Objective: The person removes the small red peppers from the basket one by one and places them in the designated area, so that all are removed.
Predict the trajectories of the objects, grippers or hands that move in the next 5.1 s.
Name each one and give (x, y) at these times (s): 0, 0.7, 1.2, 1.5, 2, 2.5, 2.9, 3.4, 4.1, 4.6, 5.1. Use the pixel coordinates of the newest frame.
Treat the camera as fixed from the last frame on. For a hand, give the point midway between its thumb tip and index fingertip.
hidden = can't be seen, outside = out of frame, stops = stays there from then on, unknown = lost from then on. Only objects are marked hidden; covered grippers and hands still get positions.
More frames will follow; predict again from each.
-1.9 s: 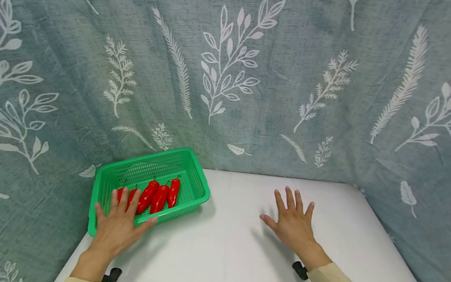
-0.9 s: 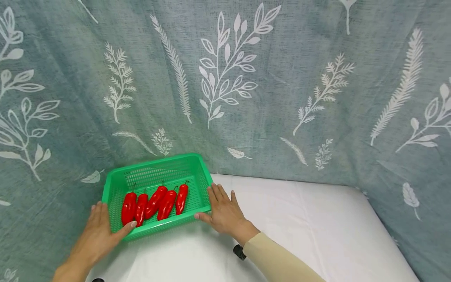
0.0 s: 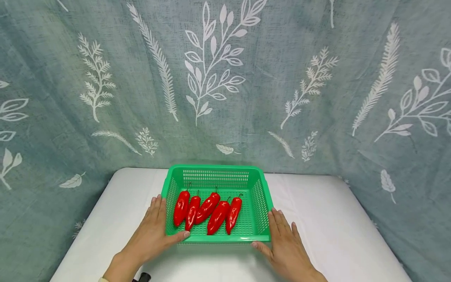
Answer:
small red pepper: (181, 208) (181, 208) (181, 208) (181, 208) (181, 208) (171, 208) (169, 212) (168, 212) (187, 187) (202, 181) (214, 179)
right hand: (264, 222) (252, 199) (198, 189) (193, 187) (190, 187) (190, 193) (184, 201) (181, 205) (197, 176) (208, 169) (219, 167)

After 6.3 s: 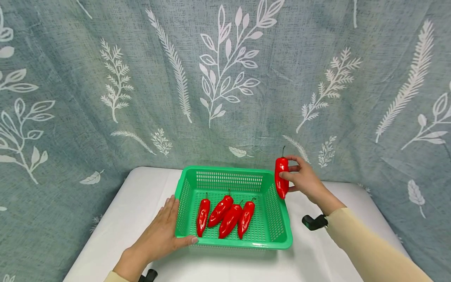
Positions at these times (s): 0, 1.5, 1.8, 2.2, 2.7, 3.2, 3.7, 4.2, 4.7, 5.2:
small red pepper: (282, 177) (295, 209) stops
right hand: (285, 164) (297, 196) (297, 196) (297, 195) (298, 196) (300, 197) (302, 194) (298, 186) (280, 177) (247, 180)

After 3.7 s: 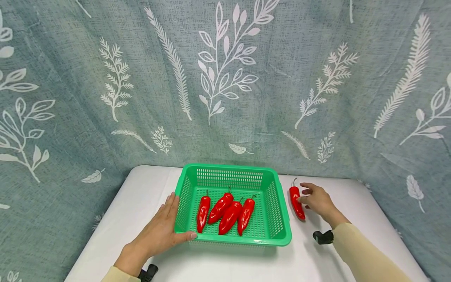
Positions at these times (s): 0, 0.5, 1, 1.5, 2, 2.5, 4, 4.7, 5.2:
small red pepper: (203, 213) (203, 213) (203, 213) (203, 213) (203, 213) (203, 213) (193, 214) (190, 212) (194, 206)
right hand: (302, 190) (298, 183) (280, 173) (246, 176) (221, 185) (211, 189) (200, 201) (192, 204) (197, 195)

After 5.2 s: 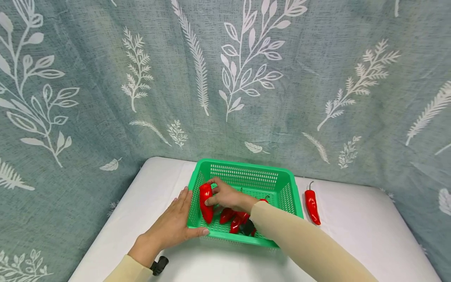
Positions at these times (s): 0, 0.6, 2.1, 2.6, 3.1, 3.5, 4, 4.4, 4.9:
small red pepper: (206, 202) (214, 193) (239, 186) (251, 185) (267, 185) (289, 184) (320, 188) (335, 200) (336, 207)
right hand: (211, 192) (217, 182) (240, 174) (251, 172) (267, 170) (286, 169) (314, 172) (330, 185) (331, 193)

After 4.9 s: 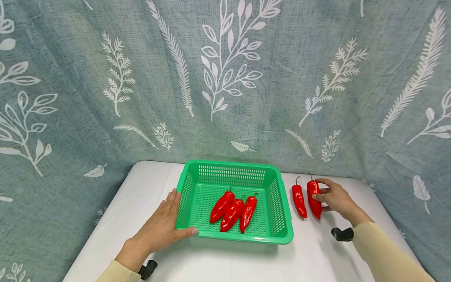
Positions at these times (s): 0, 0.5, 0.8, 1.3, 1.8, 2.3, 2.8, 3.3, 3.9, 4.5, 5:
small red pepper: (222, 206) (222, 206) (222, 206) (222, 206) (222, 206) (222, 206) (222, 206) (222, 206) (222, 206) (215, 211) (213, 211)
right hand: (316, 187) (315, 188) (314, 188) (314, 189) (316, 190) (316, 185) (301, 171) (267, 172) (238, 182) (220, 186) (221, 193)

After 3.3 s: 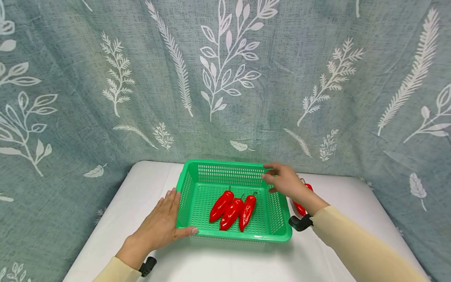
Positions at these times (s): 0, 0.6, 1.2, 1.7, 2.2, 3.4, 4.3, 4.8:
small red pepper: (221, 205) (221, 205) (215, 210) (213, 210) (204, 212) (212, 195) (221, 191) (225, 189)
right hand: (266, 171) (237, 181) (220, 185) (220, 192) (205, 200) (214, 184) (223, 178) (228, 176)

